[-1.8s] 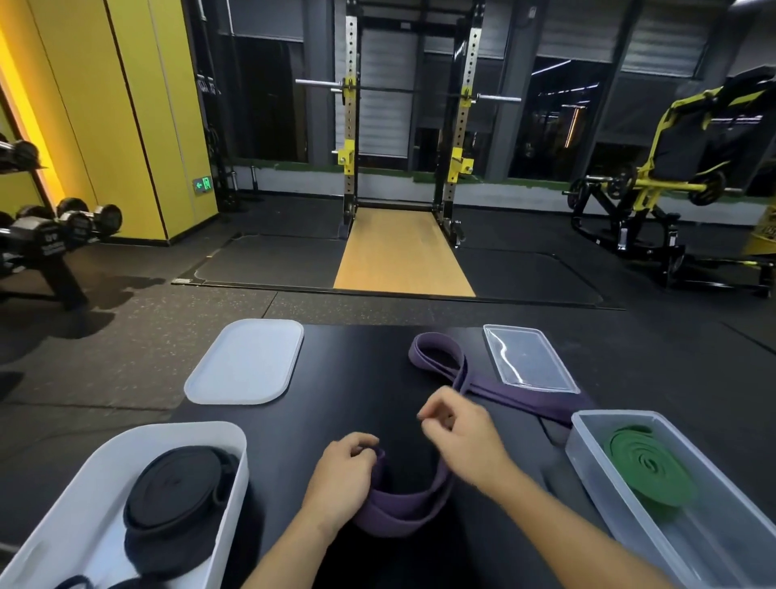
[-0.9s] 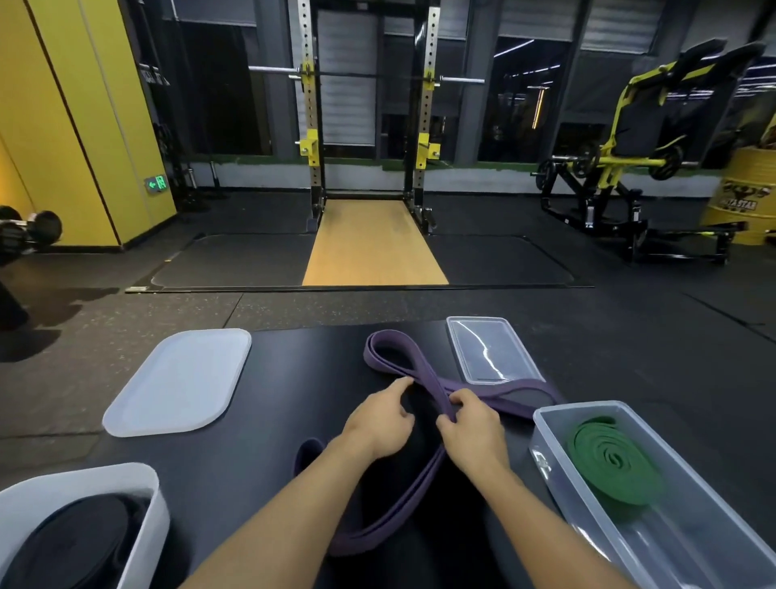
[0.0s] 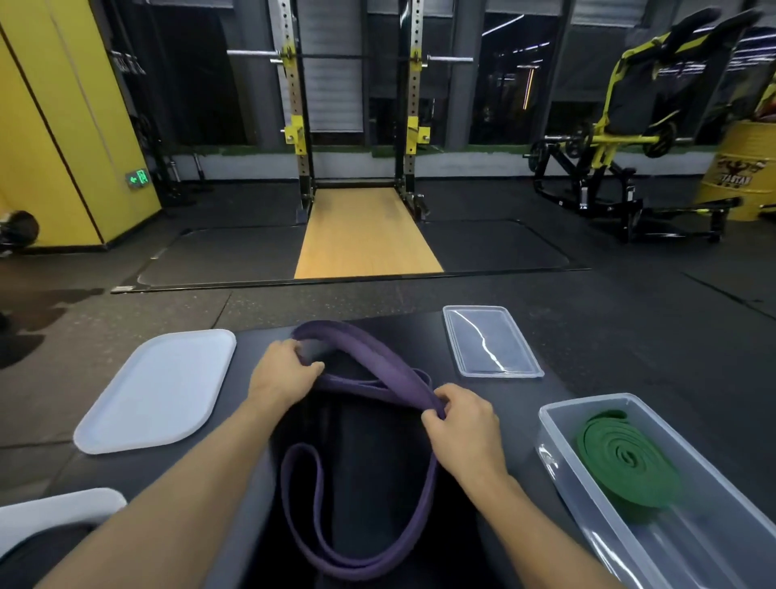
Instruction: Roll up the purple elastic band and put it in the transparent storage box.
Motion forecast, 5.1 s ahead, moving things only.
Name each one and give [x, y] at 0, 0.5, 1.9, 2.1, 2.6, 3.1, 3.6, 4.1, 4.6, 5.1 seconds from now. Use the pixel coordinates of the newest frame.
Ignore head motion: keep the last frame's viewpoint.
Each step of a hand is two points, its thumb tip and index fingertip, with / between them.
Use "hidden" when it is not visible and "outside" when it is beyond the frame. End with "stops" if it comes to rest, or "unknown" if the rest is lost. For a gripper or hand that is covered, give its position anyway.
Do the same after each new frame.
purple elastic band: [394, 395] [399, 395] [405, 408] [408, 410] [395, 468] [389, 486] [376, 471] [346, 452] stops
left hand: [320, 361]/[305, 360] [354, 397]/[368, 369] outside/[367, 557] outside/[342, 571] outside/[372, 588] outside [361, 584]/[322, 570] [363, 584]/[383, 549] outside/[396, 556] [389, 582]/[396, 562]
right hand: [433, 409]/[432, 409] [436, 381]/[435, 381] outside [406, 540]/[400, 526] [381, 531]/[357, 526] outside/[367, 576] [395, 558]/[399, 547] outside/[387, 551] [412, 566]/[399, 558] [410, 560]/[406, 542]

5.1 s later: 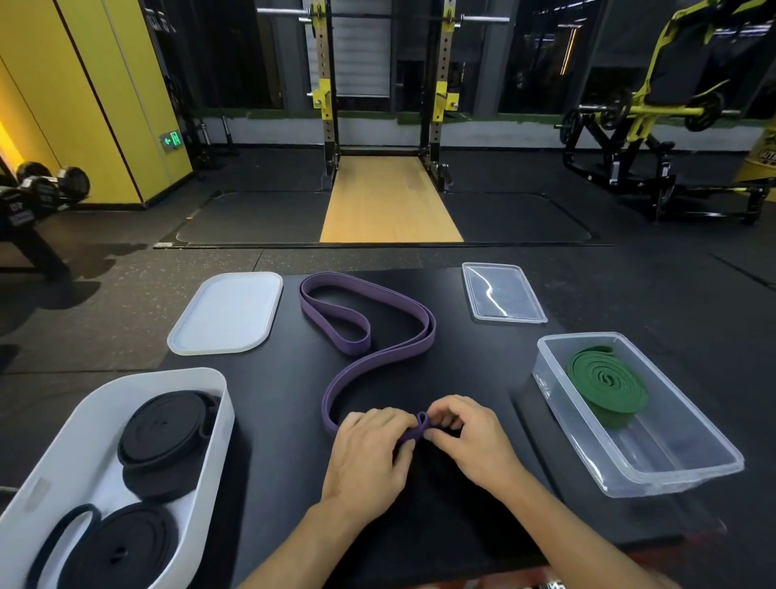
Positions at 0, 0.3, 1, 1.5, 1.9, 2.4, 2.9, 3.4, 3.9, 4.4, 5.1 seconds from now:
left hand: [412, 442]/[418, 430] [415, 444]/[418, 431] [415, 443]/[417, 427] [410, 436]/[415, 415] [406, 439]/[406, 430] [405, 448]/[414, 426] [400, 443]/[413, 431] [407, 441]/[397, 422] [417, 450]/[393, 422] [420, 453]/[415, 368] [417, 453]/[403, 419]
right hand: [427, 437]/[425, 421] [427, 440]/[419, 421] [421, 420]/[420, 424] [420, 418]/[413, 425] [411, 447]/[411, 427] [413, 451]/[417, 436] [396, 467]/[438, 443] [398, 445]/[422, 435] [405, 454]/[420, 443] [409, 449]/[404, 434] [404, 439]/[405, 427]

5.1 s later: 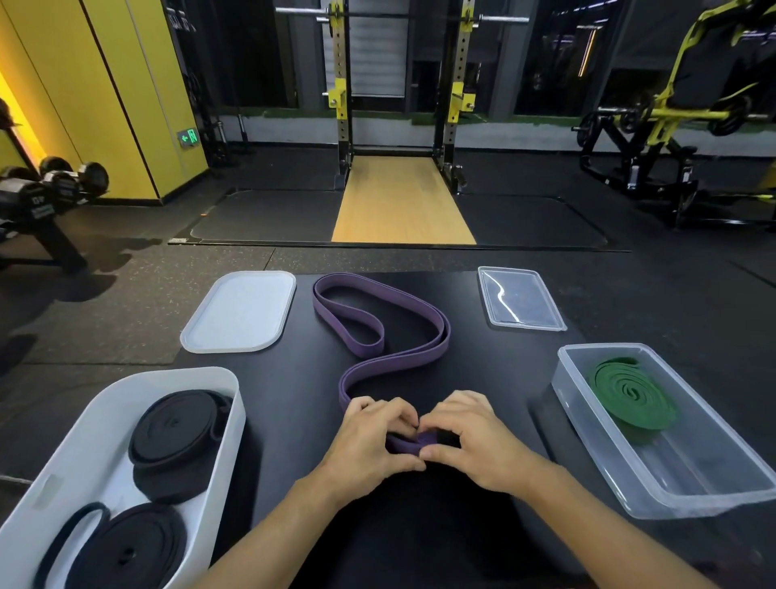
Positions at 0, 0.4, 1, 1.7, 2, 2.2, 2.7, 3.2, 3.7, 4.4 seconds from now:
left hand: [431, 464]/[417, 427] [427, 454]/[412, 430] [420, 464]/[435, 437] [421, 456]/[435, 444] [421, 456]/[438, 445] [409, 446]/[409, 448] [425, 422]/[406, 447] [428, 425]/[403, 456] [430, 426]/[396, 452] [408, 416]/[392, 452]
right hand: [418, 449]/[419, 435] [413, 465]/[420, 429] [418, 464]/[434, 438] [418, 462]/[427, 438] [414, 465]/[430, 440] [414, 466]/[430, 441] [421, 464]/[428, 440] [421, 466]/[420, 442] [404, 466]/[437, 448] [402, 465]/[409, 443]

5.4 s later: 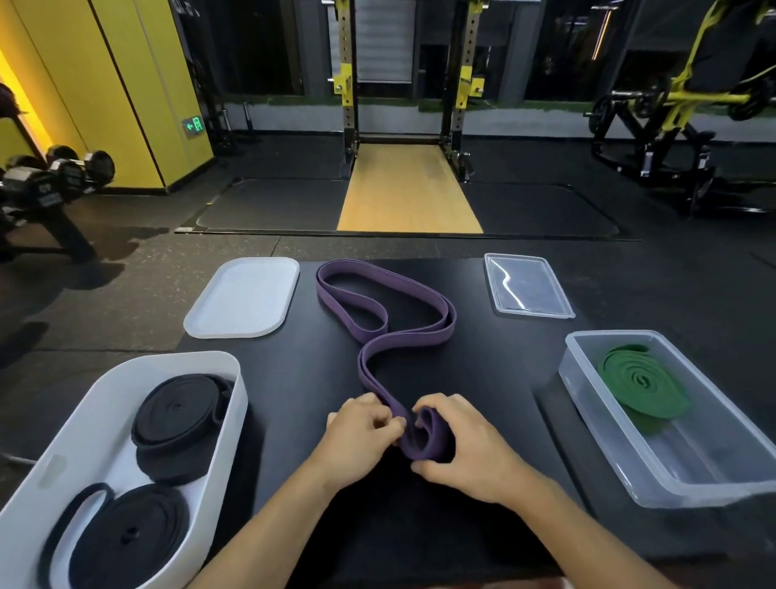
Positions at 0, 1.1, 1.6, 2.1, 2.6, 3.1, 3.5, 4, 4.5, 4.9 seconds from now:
left hand: [402, 417]/[387, 445] [396, 400]/[397, 366] [397, 330]/[410, 329] [413, 342]/[418, 330] [407, 464]/[418, 460] [411, 507]/[410, 501] [409, 520]/[420, 500] [406, 522]/[410, 532] [414, 520]/[411, 514] [417, 527]/[418, 516]
right hand: [415, 470]/[415, 416] [406, 486]/[402, 475] [408, 480]/[412, 476] [408, 477]/[415, 477] [406, 486]/[399, 477] [408, 524]/[413, 493] [411, 511]/[413, 508] [413, 528]/[411, 511] [412, 504]/[406, 500] [416, 503]/[411, 497]

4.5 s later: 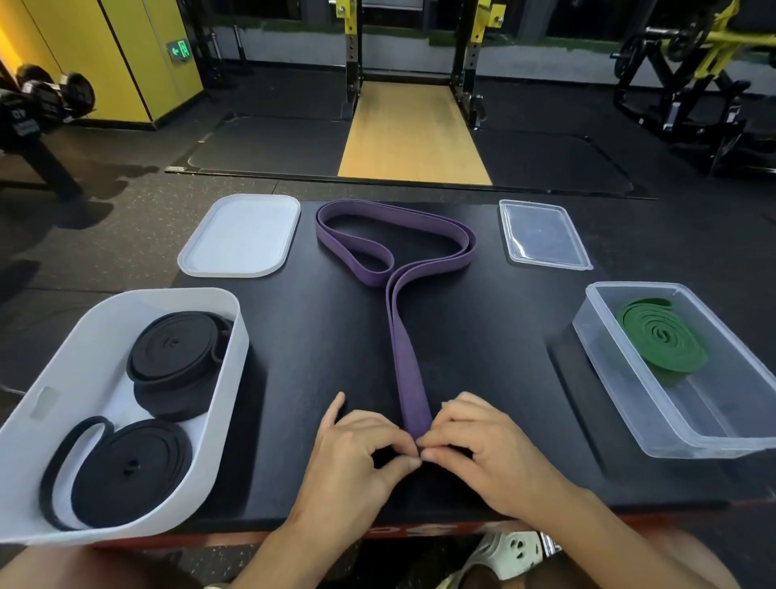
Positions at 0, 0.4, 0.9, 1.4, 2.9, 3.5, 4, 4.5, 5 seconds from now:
left hand: [422, 461]/[419, 455] [426, 467]/[426, 457] [423, 434]/[429, 426] [421, 412]/[427, 406] [424, 376]/[418, 367] [433, 404]/[448, 396] [435, 405]/[455, 394] [419, 378]/[411, 391] [448, 375]/[420, 402]
right hand: [420, 446]/[413, 442] [425, 445]/[419, 439] [428, 457]/[425, 427] [420, 428]/[418, 421] [428, 396]/[419, 368] [431, 409]/[436, 393] [427, 419]/[437, 395] [431, 413]/[449, 405] [433, 414]/[445, 400]

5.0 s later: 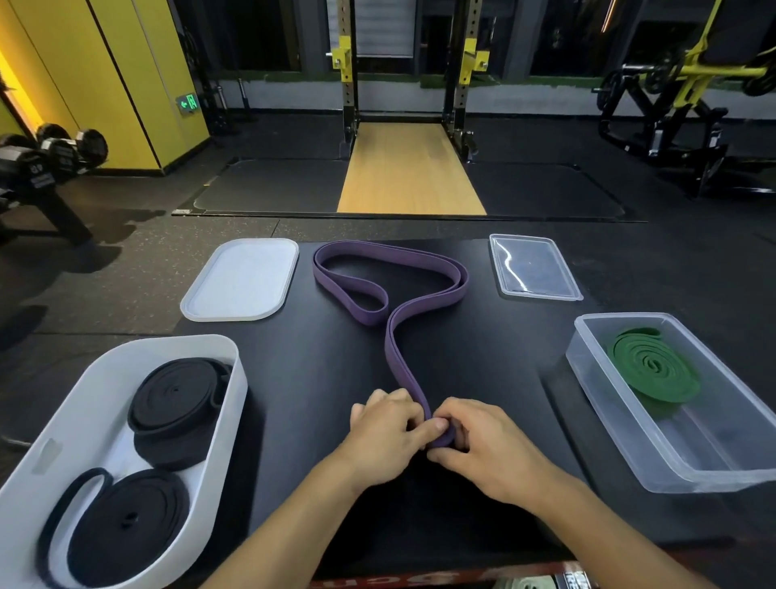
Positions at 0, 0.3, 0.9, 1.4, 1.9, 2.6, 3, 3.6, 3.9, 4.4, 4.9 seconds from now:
purple elastic band: [394, 321] [395, 320] [402, 320] [405, 321] [407, 321] [418, 324] [418, 324] [417, 323] [416, 323] [420, 320] [435, 326]
left hand: [442, 415]/[416, 443] [445, 409]/[419, 436] [442, 419]/[426, 442] [443, 418]/[422, 445] [438, 412]/[412, 425] [442, 418]/[416, 434] [443, 418]/[414, 434] [443, 423]/[416, 436] [443, 420]/[415, 434] [438, 411]/[413, 438] [435, 421]/[418, 445]
right hand: [429, 455]/[440, 441] [411, 455]/[446, 420] [438, 454]/[444, 431] [417, 467]/[455, 430] [428, 448]/[442, 421] [450, 403]/[456, 425] [438, 414]/[443, 424] [424, 402]/[448, 419] [437, 417]/[442, 419] [422, 452]/[446, 422] [437, 450]/[423, 419]

